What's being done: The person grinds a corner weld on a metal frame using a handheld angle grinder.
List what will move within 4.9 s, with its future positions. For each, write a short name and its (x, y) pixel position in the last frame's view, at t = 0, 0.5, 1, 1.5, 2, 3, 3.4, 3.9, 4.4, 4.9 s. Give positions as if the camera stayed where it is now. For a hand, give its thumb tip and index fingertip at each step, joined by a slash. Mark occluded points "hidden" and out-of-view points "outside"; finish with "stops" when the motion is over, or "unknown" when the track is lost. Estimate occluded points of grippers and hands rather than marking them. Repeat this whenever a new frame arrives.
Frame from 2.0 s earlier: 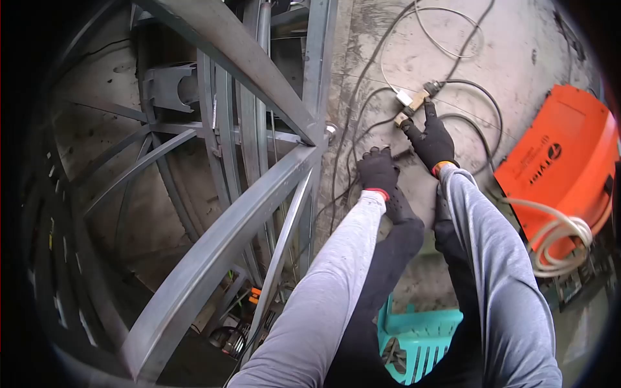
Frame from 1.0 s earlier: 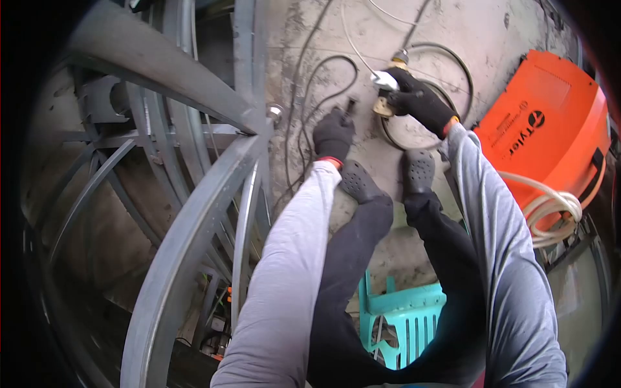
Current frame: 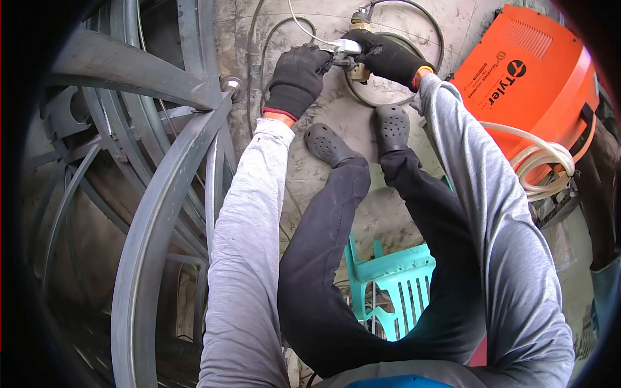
beige power strip: (360, 50) (304, 38) (295, 46) (295, 46) (304, 39) (318, 26) (314, 28) (321, 31) (325, 31) (318, 49)
black plug with cord: (341, 61) (283, 55) (280, 48) stops
left hand: (329, 63)/(327, 54) (279, 55)/(266, 54) (330, 235)/(332, 233) (308, 334)/(263, 312) (309, 60)/(281, 53) (326, 46)/(307, 45) (307, 43)/(297, 42) (319, 51)/(305, 51) (322, 55)/(300, 53) (322, 236)/(321, 241)
right hand: (361, 62)/(346, 40) (325, 56)/(315, 36) (385, 255)/(378, 257) (474, 380)/(498, 332) (361, 270)/(362, 239) (349, 268)/(350, 236) (347, 267)/(348, 236) (347, 263)/(348, 232) (349, 266)/(349, 233) (363, 282)/(361, 257)

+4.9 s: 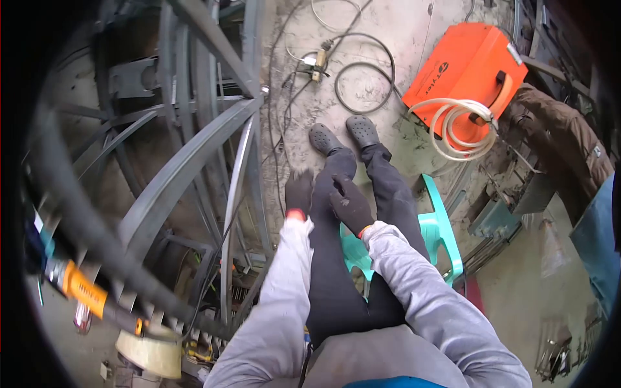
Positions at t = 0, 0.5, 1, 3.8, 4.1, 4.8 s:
left hand: (309, 170)/(309, 175) (297, 337)/(298, 339) (344, 303)/(345, 303) (316, 146)/(314, 140) (310, 250)/(311, 243) (355, 320)/(353, 315)
right hand: (332, 194)/(333, 180) (417, 192)/(415, 171) (435, 285)/(443, 251) (343, 148)/(354, 135) (339, 214)/(345, 198) (502, 245)/(504, 240)

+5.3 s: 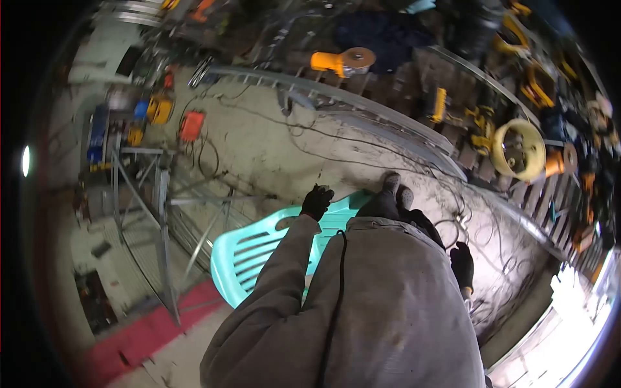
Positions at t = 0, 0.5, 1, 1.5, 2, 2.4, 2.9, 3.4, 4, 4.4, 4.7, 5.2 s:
yellow and black angle grinder: (332, 62) (332, 62) (332, 62) (332, 62) (332, 62) (332, 62) (332, 62) (332, 62) (347, 61) (235, 29) (211, 34) (188, 45)
left hand: (330, 198)/(330, 199) (330, 260)/(332, 260) (242, 198)/(246, 198) (194, 123)/(199, 121) (175, 110)/(180, 108) (193, 77)/(198, 77) (214, 51)/(218, 50) (254, 51)/(269, 42) (325, 68)/(339, 54) (222, 40)/(231, 32) (202, 43)/(208, 38) (180, 51)/(186, 48)
right hand: (452, 253)/(453, 249) (327, 149)/(317, 138) (227, 110)/(227, 108) (209, 84)/(216, 85) (201, 59)/(205, 61) (203, 52)/(208, 58) (224, 142)/(227, 145) (212, 145)/(214, 147) (199, 152)/(198, 150) (215, 151)/(216, 153) (197, 114)/(204, 113) (178, 45)/(190, 41)

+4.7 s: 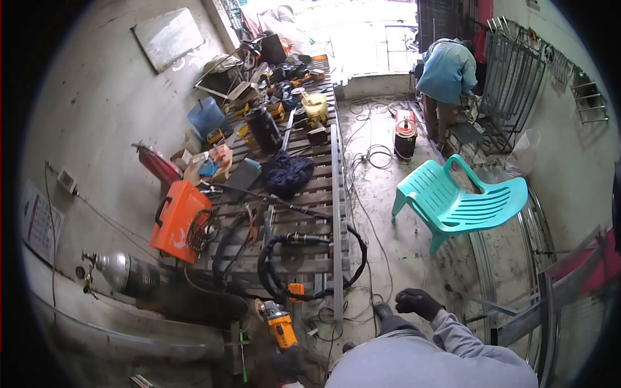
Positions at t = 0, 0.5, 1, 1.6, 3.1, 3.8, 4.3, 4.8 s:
yellow and black angle grinder: (281, 330) (297, 349) (378, 330) (418, 336) (409, 321) (411, 314) (414, 310) (408, 311)
left hand: (295, 343)/(287, 340) (308, 371)/(303, 361) (345, 373)/(346, 358) (365, 366)/(366, 354) (399, 355)/(388, 344) (398, 350)/(389, 339) (400, 346)/(389, 333) (402, 345)/(395, 336)
right hand: (401, 297)/(397, 301) (297, 363)/(292, 354) (383, 330)/(371, 320) (425, 329)/(417, 328) (425, 314)/(403, 312) (427, 312)/(408, 306) (411, 316)/(407, 306) (408, 315)/(400, 309)

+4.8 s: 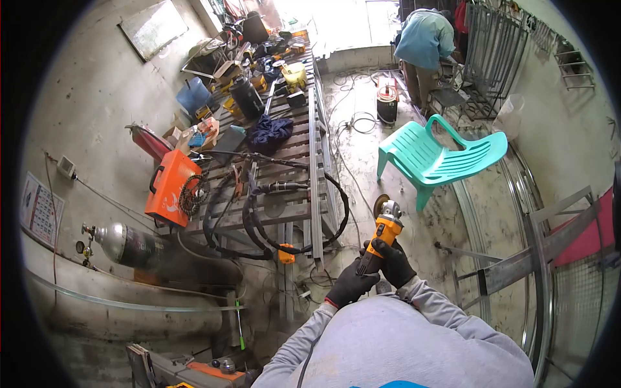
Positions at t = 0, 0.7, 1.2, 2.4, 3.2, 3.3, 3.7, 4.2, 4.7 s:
yellow and black angle grinder: (381, 240) (393, 245) (414, 253) (368, 280) (385, 318) (385, 318) (399, 344) (415, 368) (435, 373)
long grey square metal tube: (314, 175) (314, 175) (314, 175) (314, 175) (313, 178) (315, 167) (315, 172) (331, 169) (462, 202)
left hand: (379, 277)/(372, 270) (355, 271)/(352, 262) (310, 272)/(308, 268) (279, 241)/(282, 239) (325, 223)/(330, 226) (323, 223)/(327, 223) (323, 222)/(323, 226) (320, 235)/(320, 236) (424, 264)/(429, 258)
right hand: (380, 242)/(374, 239) (392, 243)/(385, 241) (412, 252)/(408, 246) (359, 296)/(365, 284) (368, 322)/(379, 316) (366, 324)/(378, 318) (384, 341)/(397, 338) (409, 363)/(417, 361) (429, 370)/(438, 367)

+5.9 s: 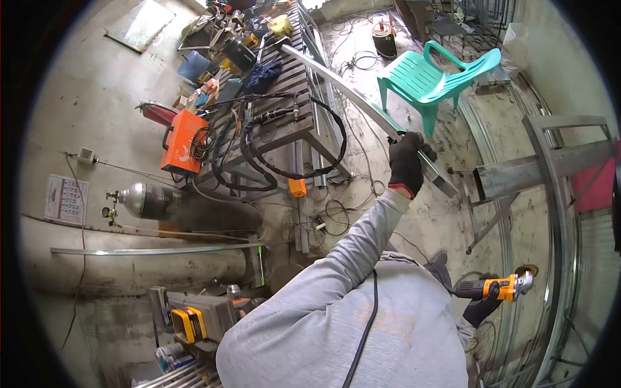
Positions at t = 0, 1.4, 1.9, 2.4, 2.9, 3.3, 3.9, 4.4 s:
yellow and black angle grinder: (499, 288) (506, 268) (510, 272) (509, 258) (502, 255) (501, 253) (502, 253) (506, 250)
long grey square metal tube: (364, 105) (403, 128) (401, 130) (414, 136) (433, 145) stops
left hand: (415, 134)/(416, 139) (451, 145)/(442, 149) (434, 140)/(428, 141) (434, 133)/(424, 139) (486, 167)/(474, 165) stops
right hand: (497, 287)/(501, 281) (505, 271)/(503, 262) (508, 277)/(505, 269) (508, 263)/(504, 255) (501, 257)/(496, 252) (500, 255)/(496, 249) (501, 255)/(497, 250) (504, 251)/(501, 246)

